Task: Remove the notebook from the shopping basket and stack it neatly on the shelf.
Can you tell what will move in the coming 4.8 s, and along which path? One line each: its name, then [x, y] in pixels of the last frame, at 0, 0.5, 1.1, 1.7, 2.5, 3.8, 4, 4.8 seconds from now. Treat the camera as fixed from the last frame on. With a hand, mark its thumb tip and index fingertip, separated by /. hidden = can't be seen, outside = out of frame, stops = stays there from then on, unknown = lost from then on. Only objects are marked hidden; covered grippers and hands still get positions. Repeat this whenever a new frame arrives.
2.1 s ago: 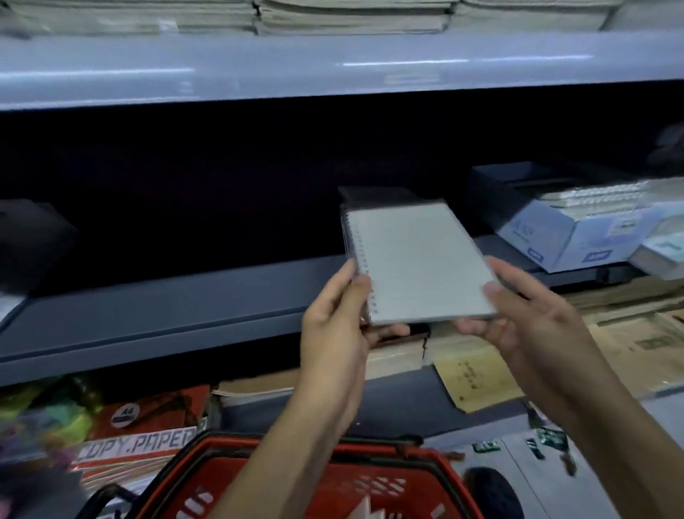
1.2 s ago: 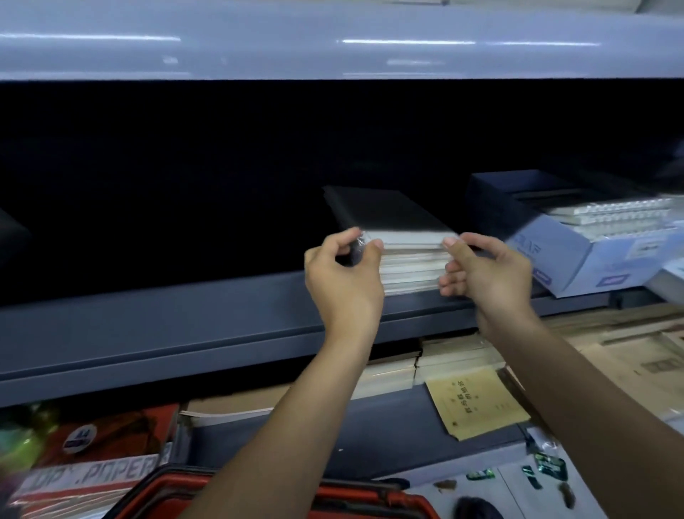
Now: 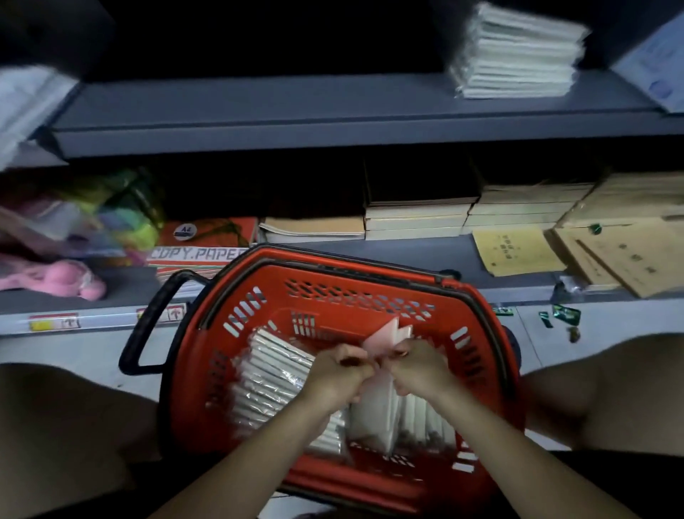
white spiral notebook in plastic wrap: [377, 387] [372, 385] [375, 367] [462, 255] [567, 30] outside stops
white spiral notebook in plastic wrap: hidden hidden hidden [379, 398] [379, 398] [379, 398] [379, 398] [365, 376]
left hand: [374, 365]/[372, 356] [353, 374]/[355, 363] [354, 362]/[355, 353] [391, 265]/[405, 236] [496, 54]/[493, 20] outside [449, 59]/[426, 40] [356, 335]/[358, 325]
right hand: [383, 361]/[387, 370] [372, 370]/[386, 373] [390, 349]/[396, 360] [516, 302]/[505, 262] [636, 82]/[619, 44] [601, 17]/[607, 8] [522, 128]/[514, 129] [377, 389]/[393, 374]

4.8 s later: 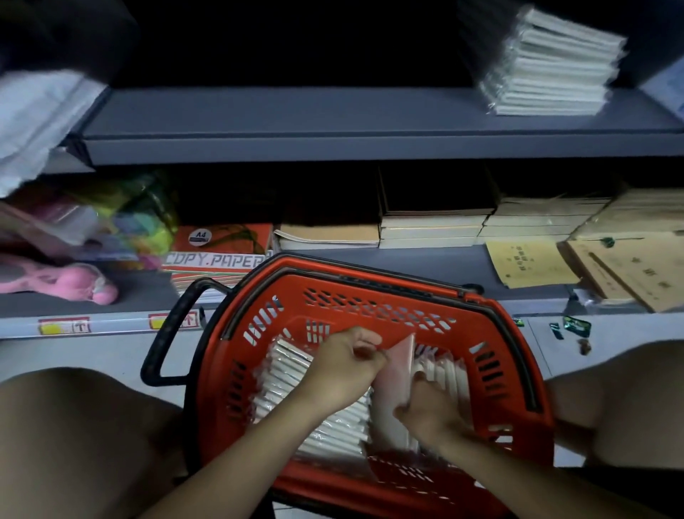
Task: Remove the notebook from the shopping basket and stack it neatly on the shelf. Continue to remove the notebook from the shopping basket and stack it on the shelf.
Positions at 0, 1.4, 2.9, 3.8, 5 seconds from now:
white spiral notebook in plastic wrap: [393, 394] [665, 166] outside hidden outside
wrapped spiral notebook with label: hidden hidden hidden [402, 406] [456, 372]
left hand: [383, 351]/[384, 341] [504, 219]/[498, 156] outside/[535, 8] [393, 323]/[388, 313] [372, 356]/[367, 343]
right hand: [397, 404]/[413, 388] [681, 258]/[660, 215] [620, 19]/[630, 23] [425, 342]/[427, 358] [501, 332]/[529, 358]

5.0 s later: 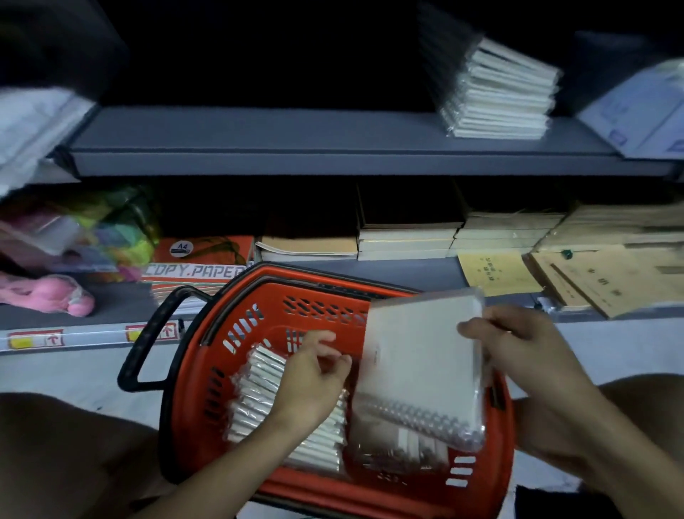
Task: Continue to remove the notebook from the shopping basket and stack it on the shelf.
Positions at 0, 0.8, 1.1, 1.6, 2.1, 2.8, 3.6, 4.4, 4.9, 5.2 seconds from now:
wrapped spiral notebook with label: [421, 366] [351, 192] [338, 122] [335, 104] [328, 89] stops
wrapped spiral notebook with label: hidden hidden hidden hidden hidden [381, 407] [375, 418] [385, 264] [340, 172] [332, 163]
left hand: [346, 356]/[341, 344] [272, 211]/[273, 165] [276, 123]/[289, 122] [310, 133]/[281, 113] [300, 122]/[273, 102] [338, 323]/[328, 318] [349, 329]/[346, 325] [321, 299]/[296, 288] [320, 256]/[303, 209] [290, 223]/[269, 174]
right hand: [460, 327]/[484, 349] [388, 259]/[390, 242] [363, 149]/[378, 145] [379, 129]/[396, 126] [386, 115]/[401, 103] [369, 342]/[378, 350] [378, 386]/[386, 389] [465, 259]/[460, 260] [417, 246]/[416, 235] [392, 243]/[394, 210]

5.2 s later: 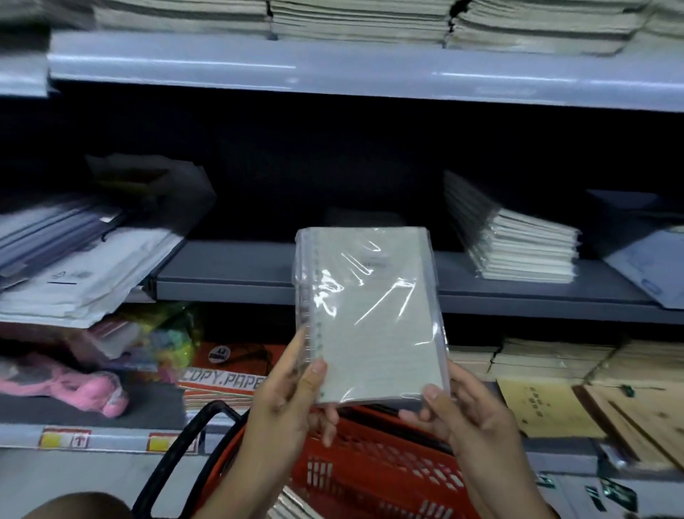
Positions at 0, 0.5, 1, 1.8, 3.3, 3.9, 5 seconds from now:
wrapped spiral notebook with label: [371, 314] [372, 228] [370, 234] [371, 231] [371, 231] [371, 231] hidden
wrapped spiral notebook with label: hidden hidden hidden hidden outside [415, 352] [373, 234]
left hand: [330, 368]/[315, 319] [334, 235]/[326, 227] [344, 252]/[323, 236] [333, 281]/[318, 264] [367, 494]/[362, 480] [360, 392]/[344, 352] [341, 224]/[326, 213]
right hand: [426, 392]/[428, 357] [412, 256]/[405, 265] [410, 260]/[415, 255] [441, 309]/[448, 292] [433, 514]/[443, 518] [508, 367]/[492, 365] [421, 250]/[422, 252]

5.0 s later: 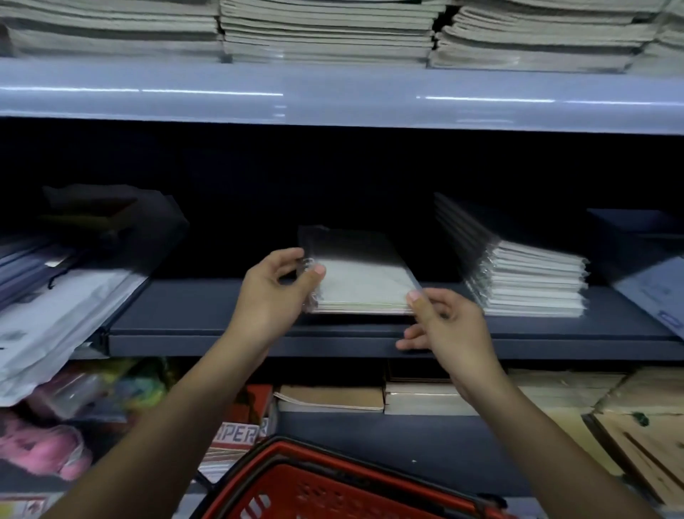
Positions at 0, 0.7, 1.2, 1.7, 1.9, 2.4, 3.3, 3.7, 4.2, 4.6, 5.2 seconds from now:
wrapped spiral notebook with label: [358, 272] [354, 255] [355, 254] [355, 254] [355, 254] [355, 254] [355, 254] [355, 254] hidden hidden hidden
wrapped spiral notebook with label: outside outside outside outside outside outside outside outside [393, 344] [359, 271] [356, 243]
left hand: [319, 266]/[303, 251] [323, 278]/[299, 255] [325, 352]/[311, 314] outside outside outside outside/[361, 473] [329, 497]/[325, 415] [326, 386]/[321, 328] [319, 294]/[294, 267] [325, 264]/[308, 249]
right hand: [412, 292]/[414, 292] [407, 282]/[414, 274] [418, 373]/[420, 361] outside outside outside outside outside/[485, 456] [454, 403]/[449, 363] [416, 305]/[428, 293] [408, 276]/[418, 266]

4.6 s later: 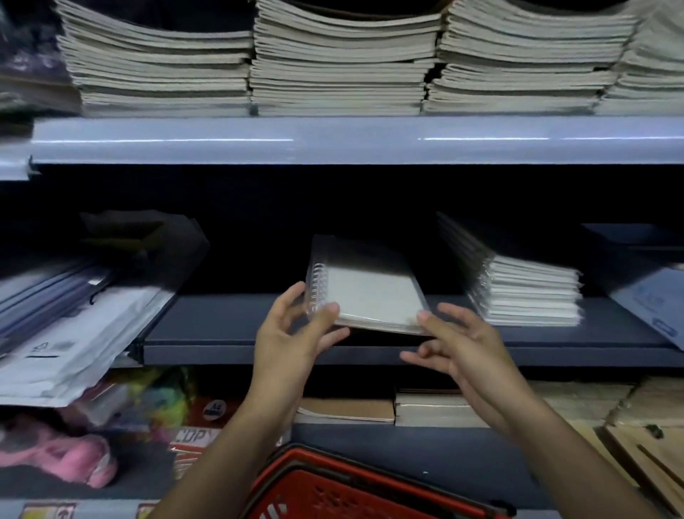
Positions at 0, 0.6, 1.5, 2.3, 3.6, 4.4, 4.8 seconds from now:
wrapped spiral notebook with label: [366, 285] [363, 259] [366, 263] [366, 263] [366, 263] hidden hidden
wrapped spiral notebook marked 01: hidden hidden outside outside [368, 498] [375, 300] [359, 271]
left hand: [332, 305]/[309, 282] [336, 279]/[321, 266] [353, 501]/[348, 489] outside [333, 506]/[311, 425] [323, 311]/[326, 277] [328, 281]/[310, 262]
right hand: [418, 315]/[429, 304] [411, 288]/[420, 280] [443, 496]/[444, 479] outside [459, 515]/[436, 458] [434, 353]/[422, 333] [412, 308]/[431, 292]

